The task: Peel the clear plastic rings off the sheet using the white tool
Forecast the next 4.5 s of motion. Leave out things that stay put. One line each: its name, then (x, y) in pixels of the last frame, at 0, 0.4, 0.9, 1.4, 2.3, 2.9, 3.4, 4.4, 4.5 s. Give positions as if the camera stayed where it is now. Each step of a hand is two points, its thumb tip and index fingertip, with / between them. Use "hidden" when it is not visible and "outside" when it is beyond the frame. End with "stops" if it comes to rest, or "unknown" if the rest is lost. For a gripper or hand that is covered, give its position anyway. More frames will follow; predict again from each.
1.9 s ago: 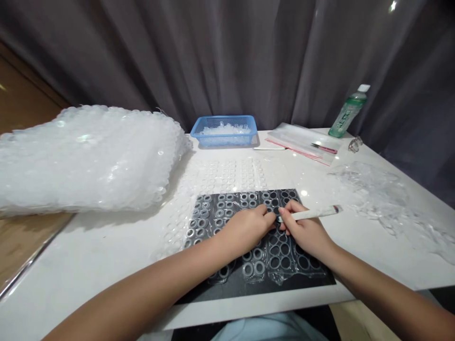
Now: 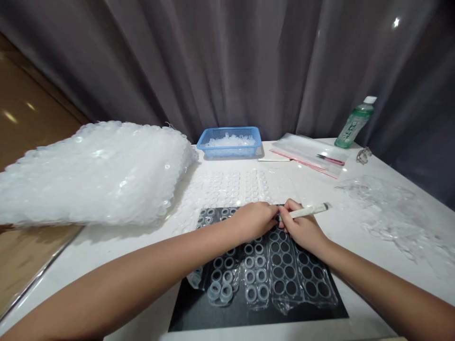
white pen-shaped tool: (305, 211) (303, 214) (298, 199) (295, 200) (296, 192) (288, 183) (288, 180) (283, 172) (282, 172)
left hand: (275, 222)/(274, 219) (266, 197)/(263, 206) (270, 211)/(267, 211) (260, 181)/(257, 192) (258, 173)/(252, 187) (267, 199)/(263, 200) (258, 170)/(253, 184) (260, 178)/(255, 178) (260, 184)/(260, 180)
right hand: (280, 208)/(285, 219) (280, 210)/(285, 219) (277, 198)/(281, 207) (275, 198)/(280, 206) (274, 191)/(278, 198) (272, 184)/(276, 193) (271, 182)/(275, 190) (269, 172)/(271, 180) (268, 172)/(271, 180)

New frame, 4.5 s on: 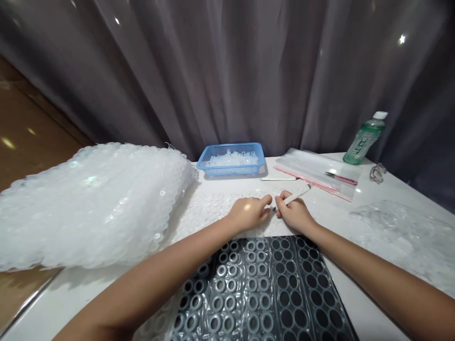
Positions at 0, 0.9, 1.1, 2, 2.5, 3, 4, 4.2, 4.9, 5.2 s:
white pen-shaped tool: (292, 197) (290, 194) (290, 194) (289, 186) (287, 186) (285, 186) (289, 199) (304, 188) (289, 206) (312, 187)
left hand: (268, 210)/(267, 205) (269, 203)/(266, 198) (271, 206)/(266, 205) (264, 196)/(262, 194) (268, 201)/(264, 201) (258, 179)/(259, 188) (263, 180)/(263, 188) (263, 184)/(264, 190) (272, 198)/(267, 205) (270, 201)/(270, 204)
right hand: (277, 197)/(280, 206) (275, 194)/(278, 202) (274, 195)/(277, 202) (274, 187)/(277, 195) (273, 188)/(276, 195) (272, 188)/(274, 195) (275, 188)/(280, 188) (285, 185)/(290, 185) (275, 197)/(277, 196) (294, 175)/(302, 177)

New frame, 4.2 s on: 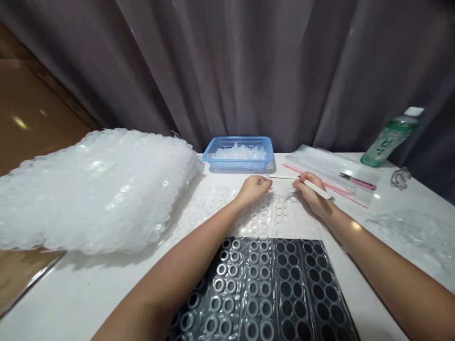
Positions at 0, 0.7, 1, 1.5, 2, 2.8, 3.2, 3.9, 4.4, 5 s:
white pen-shaped tool: (316, 189) (298, 206) (325, 188) (324, 187) (301, 203) (301, 185) (297, 188) (286, 154) (279, 132) (283, 179)
left hand: (271, 181)/(271, 187) (278, 197)/(273, 203) (276, 199)/(276, 203) (274, 199)/(273, 198) (274, 193)/(274, 188) (273, 194)/(272, 194) (272, 188)/(271, 191) (245, 129)/(243, 139) (244, 138)/(240, 141) (261, 190)/(261, 191)
right hand: (294, 183)/(300, 184) (283, 196)/(285, 195) (306, 173)/(314, 176) (302, 185)/(306, 183) (290, 185)/(292, 186) (282, 180)/(286, 192) (279, 183)/(284, 192) unknown

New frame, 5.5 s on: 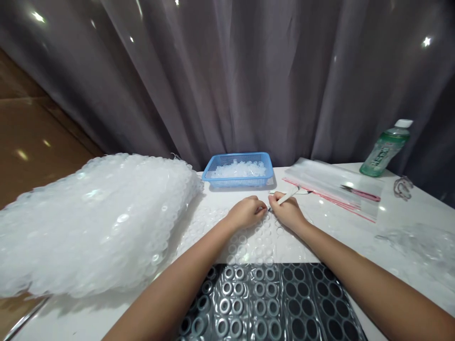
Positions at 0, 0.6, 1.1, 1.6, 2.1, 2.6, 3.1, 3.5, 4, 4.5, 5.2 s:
white pen-shaped tool: (284, 199) (283, 200) (287, 202) (285, 204) (288, 204) (286, 205) (293, 200) (287, 204) (285, 206) (296, 216) (293, 220)
left hand: (265, 210)/(266, 212) (261, 200)/(260, 206) (267, 216)/(267, 216) (264, 202)/(260, 213) (266, 217)/(266, 217) (268, 219)/(266, 221) (258, 195)/(248, 207) (266, 216)/(266, 213) (258, 200)/(254, 206) (270, 228)/(271, 230) (258, 202)/(257, 211)
right hand: (270, 196)/(277, 207) (270, 198)/(276, 208) (272, 201)/(279, 213) (270, 203)/(279, 214) (273, 201)/(280, 214) (270, 205)/(279, 215) (273, 202)/(281, 215) (271, 207)/(280, 218) (268, 209)/(278, 219) (274, 214)/(281, 228) (272, 219)/(283, 232)

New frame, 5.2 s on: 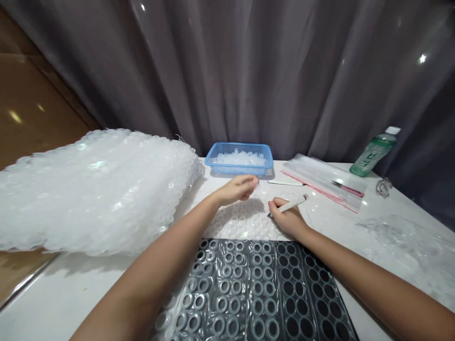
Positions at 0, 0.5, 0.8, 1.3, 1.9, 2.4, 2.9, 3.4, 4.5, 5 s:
white pen-shaped tool: (289, 205) (293, 207) (291, 209) (293, 210) (293, 215) (288, 218) stops
left hand: (260, 185)/(257, 194) (267, 220)/(266, 220) (267, 224)/(267, 221) (258, 195)/(254, 199) (267, 220)/(263, 223) (270, 227)/(265, 230) (269, 227)/(266, 225) (270, 229)/(266, 235) (272, 238)/(268, 236) (251, 205)/(252, 221)
right hand: (270, 203)/(278, 214) (270, 207)/(276, 219) (269, 209)/(276, 220) (273, 208)/(283, 219) (272, 217)/(282, 227) (273, 222)/(281, 229) (273, 219)/(281, 227) (273, 219)/(283, 226) (273, 223)/(283, 232) (274, 220)/(286, 230)

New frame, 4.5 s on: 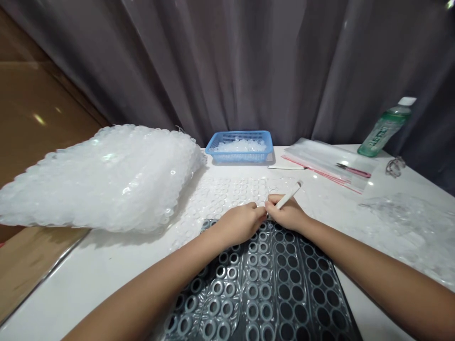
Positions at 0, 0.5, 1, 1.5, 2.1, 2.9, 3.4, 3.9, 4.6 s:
white pen-shaped tool: (284, 199) (284, 199) (298, 209) (295, 214) (301, 223) (302, 231) (304, 233) (302, 237) (303, 241)
bunch of clear plastic rings: hidden hidden hidden hidden hidden hidden hidden (253, 254) (258, 272)
left hand: (266, 219)/(264, 217) (244, 188)/(246, 203) (265, 226)/(263, 229) (266, 230)/(262, 230) (266, 220)/(257, 227) (260, 214)/(254, 226) (264, 246)/(259, 247) (262, 246)/(262, 249) (261, 269)/(258, 264)
right hand: (267, 205)/(277, 213) (268, 202)/(279, 211) (272, 212)/(282, 224) (270, 215)/(282, 225) (274, 223)/(286, 236) (273, 229)/(288, 236) (272, 235)/(286, 247) (274, 238)/(290, 245) (272, 247)/(291, 254)

